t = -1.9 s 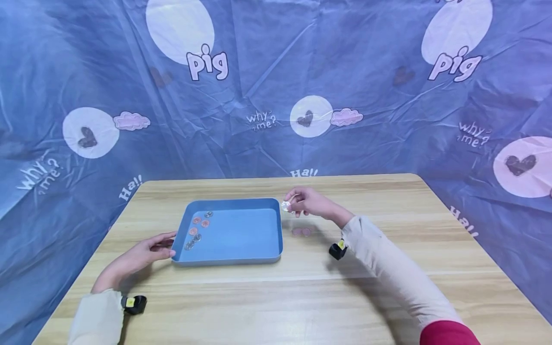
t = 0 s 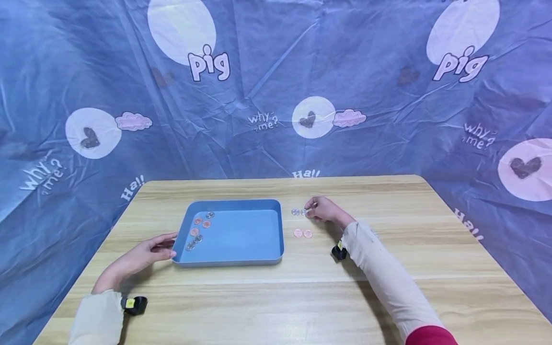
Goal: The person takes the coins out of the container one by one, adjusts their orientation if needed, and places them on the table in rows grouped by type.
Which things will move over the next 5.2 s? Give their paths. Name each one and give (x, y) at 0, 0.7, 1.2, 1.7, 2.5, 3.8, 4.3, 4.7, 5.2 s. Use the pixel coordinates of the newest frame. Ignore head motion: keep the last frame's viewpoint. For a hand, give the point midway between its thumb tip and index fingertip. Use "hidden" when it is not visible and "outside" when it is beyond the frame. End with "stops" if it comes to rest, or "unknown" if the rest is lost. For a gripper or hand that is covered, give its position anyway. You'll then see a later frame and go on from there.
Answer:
right hand: (312, 214) (313, 213) (318, 203) (303, 197) (240, 203) (197, 240) (199, 243) stops

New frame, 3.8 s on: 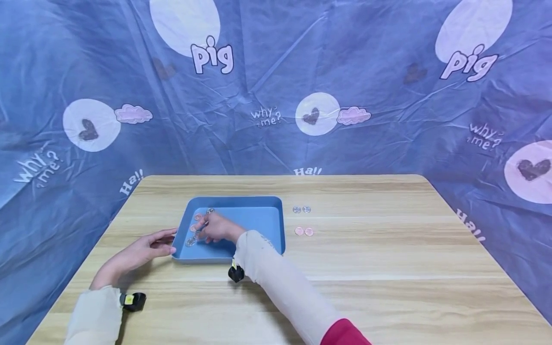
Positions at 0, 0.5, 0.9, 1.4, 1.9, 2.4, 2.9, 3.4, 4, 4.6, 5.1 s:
silver coin: (197, 237) (197, 237) (198, 238) (199, 239) (201, 241) (203, 242) (202, 242) (204, 245) (210, 243) (237, 213) (295, 197)
right hand: (198, 237) (200, 240) (202, 243) (200, 241) (203, 244) (205, 248) (205, 246) (209, 251) (212, 247) (239, 215) (300, 198)

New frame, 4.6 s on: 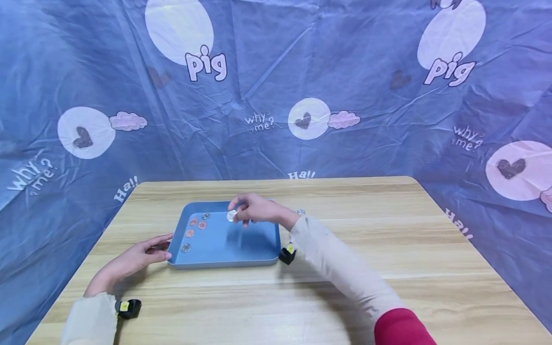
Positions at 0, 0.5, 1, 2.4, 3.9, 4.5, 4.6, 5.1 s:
silver coin: (232, 216) (289, 199) (310, 208) stops
right hand: (234, 217) (293, 200) (316, 211) (307, 183) (189, 244) (188, 252) stops

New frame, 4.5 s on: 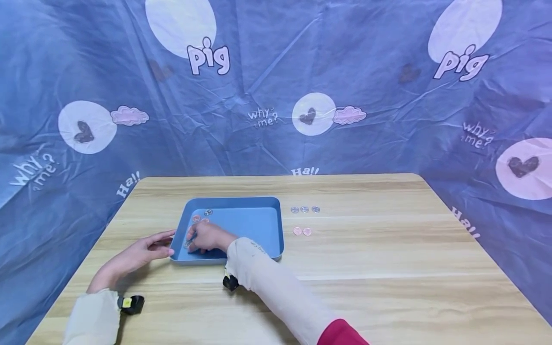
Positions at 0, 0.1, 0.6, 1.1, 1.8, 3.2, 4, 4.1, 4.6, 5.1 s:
silver coin: (190, 244) (190, 245) (190, 246) (190, 249) (196, 248) (291, 200) (326, 207) stops
right hand: (190, 249) (190, 249) (190, 251) (195, 255) (197, 252) (297, 202) (334, 208) stops

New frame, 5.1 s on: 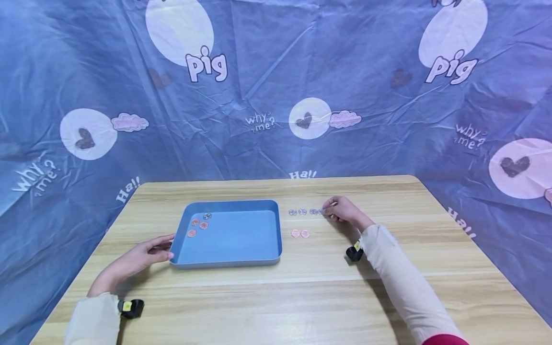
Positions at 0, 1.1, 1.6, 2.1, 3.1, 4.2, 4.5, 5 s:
copper coin: (204, 225) (204, 225) (204, 225) (204, 225) (204, 225) (206, 227) (208, 223) (218, 196)
right hand: (330, 211) (263, 192) (223, 197) (211, 208) (203, 227) (211, 230) (211, 226) (220, 199)

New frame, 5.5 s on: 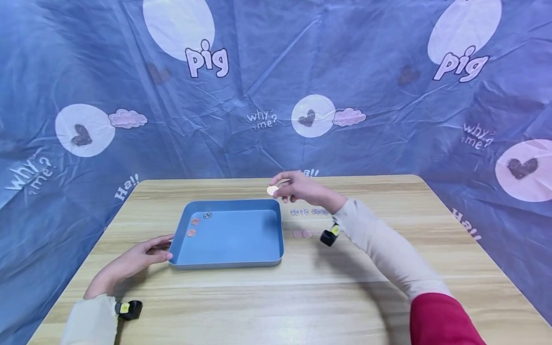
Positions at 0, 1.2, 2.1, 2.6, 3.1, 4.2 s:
copper coin: (273, 191) (319, 234) stops
right hand: (276, 192) (324, 237) (325, 211) (294, 188) (240, 191) (193, 232)

